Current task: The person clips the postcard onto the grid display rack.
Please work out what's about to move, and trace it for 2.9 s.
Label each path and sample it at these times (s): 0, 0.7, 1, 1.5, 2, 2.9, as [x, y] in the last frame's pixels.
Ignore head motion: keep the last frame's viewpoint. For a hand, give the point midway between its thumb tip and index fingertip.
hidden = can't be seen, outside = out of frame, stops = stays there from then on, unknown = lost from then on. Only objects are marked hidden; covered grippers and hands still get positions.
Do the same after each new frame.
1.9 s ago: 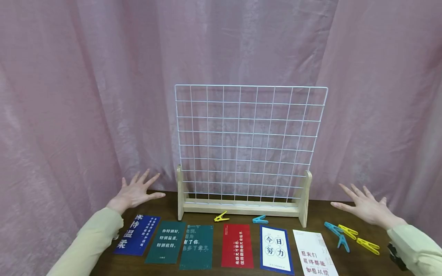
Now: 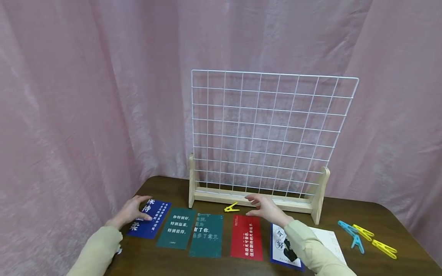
dark blue postcard: [149, 219] [149, 219] [149, 218] [150, 219] [150, 218] [142, 206]
yellow clothespin: [231, 208] [231, 208] [231, 208] [232, 208] [232, 209] [244, 190]
left hand: [151, 207] [147, 210] [148, 209] [146, 214] [146, 214] [135, 198]
right hand: [243, 205] [233, 206] [233, 206] [232, 207] [233, 208] [244, 191]

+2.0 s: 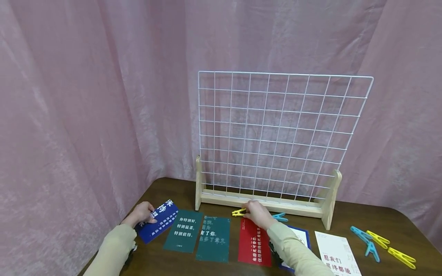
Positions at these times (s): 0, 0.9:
dark blue postcard: [157, 221] [149, 209]
yellow clothespin: [240, 212] [252, 194]
left hand: [153, 216] [142, 201]
right hand: [240, 212] [251, 194]

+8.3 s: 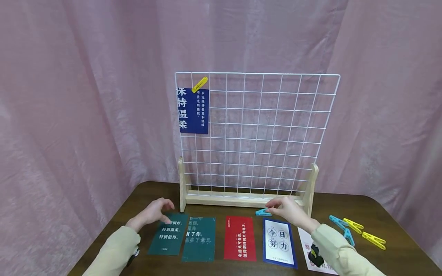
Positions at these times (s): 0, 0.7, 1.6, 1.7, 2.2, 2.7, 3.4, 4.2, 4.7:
green postcard with three white text lines: [168, 234] [168, 234] [167, 235] [167, 235] [166, 231] [163, 222] [163, 201] [187, 181] [203, 164]
light blue clothespin: [263, 212] [263, 212] [263, 212] [263, 212] [262, 215] [261, 211] [259, 200] [263, 184] [267, 170]
left hand: [172, 214] [168, 220] [166, 222] [166, 221] [164, 215] [160, 205] [160, 186] [180, 169] [193, 152]
right hand: [263, 208] [265, 210] [262, 210] [263, 211] [262, 213] [260, 211] [258, 200] [264, 185] [268, 169]

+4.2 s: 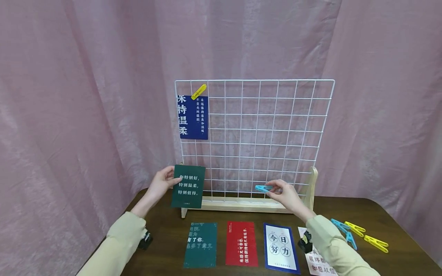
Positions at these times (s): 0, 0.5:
green postcard with three white text lines: [188, 186] [203, 169]
light blue clothespin: [263, 189] [266, 174]
left hand: [180, 175] [193, 158]
right hand: [264, 189] [268, 174]

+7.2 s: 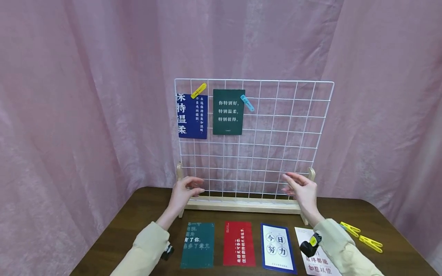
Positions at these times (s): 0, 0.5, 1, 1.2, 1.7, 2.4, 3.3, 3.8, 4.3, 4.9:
teal postcard with faded text: [198, 245] [198, 245] [198, 245] [198, 245] [198, 245] [198, 245] [198, 244] [199, 243] [198, 234] [199, 214]
yellow clothespin: [371, 244] [371, 244] [371, 244] [371, 244] [371, 244] [371, 244] [370, 242] [371, 237] [372, 231] [360, 207]
left hand: [201, 185] [199, 206] [193, 219] [193, 221] [194, 226] [194, 229] [192, 226] [192, 225] [189, 214] [190, 198]
right hand: [284, 175] [292, 193] [304, 204] [312, 207] [329, 216] [360, 226] [366, 239] unknown

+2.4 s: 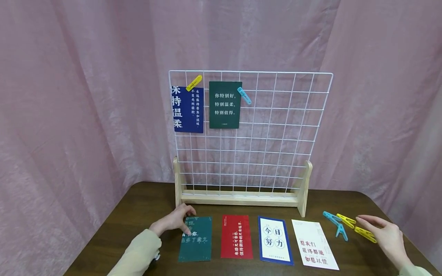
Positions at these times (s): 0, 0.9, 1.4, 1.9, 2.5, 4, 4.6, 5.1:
teal postcard with faded text: [195, 238] [195, 238] [197, 237] [195, 228] [196, 209] [242, 144] [254, 136] [267, 123]
yellow clothespin: [365, 235] [366, 233] [367, 228] [368, 222] [356, 199] [312, 145] [308, 131] [308, 122]
left hand: [192, 223] [189, 220] [190, 219] [187, 209] [187, 193] [229, 126] [243, 122] [255, 116]
right hand: [356, 218] [362, 230] unknown

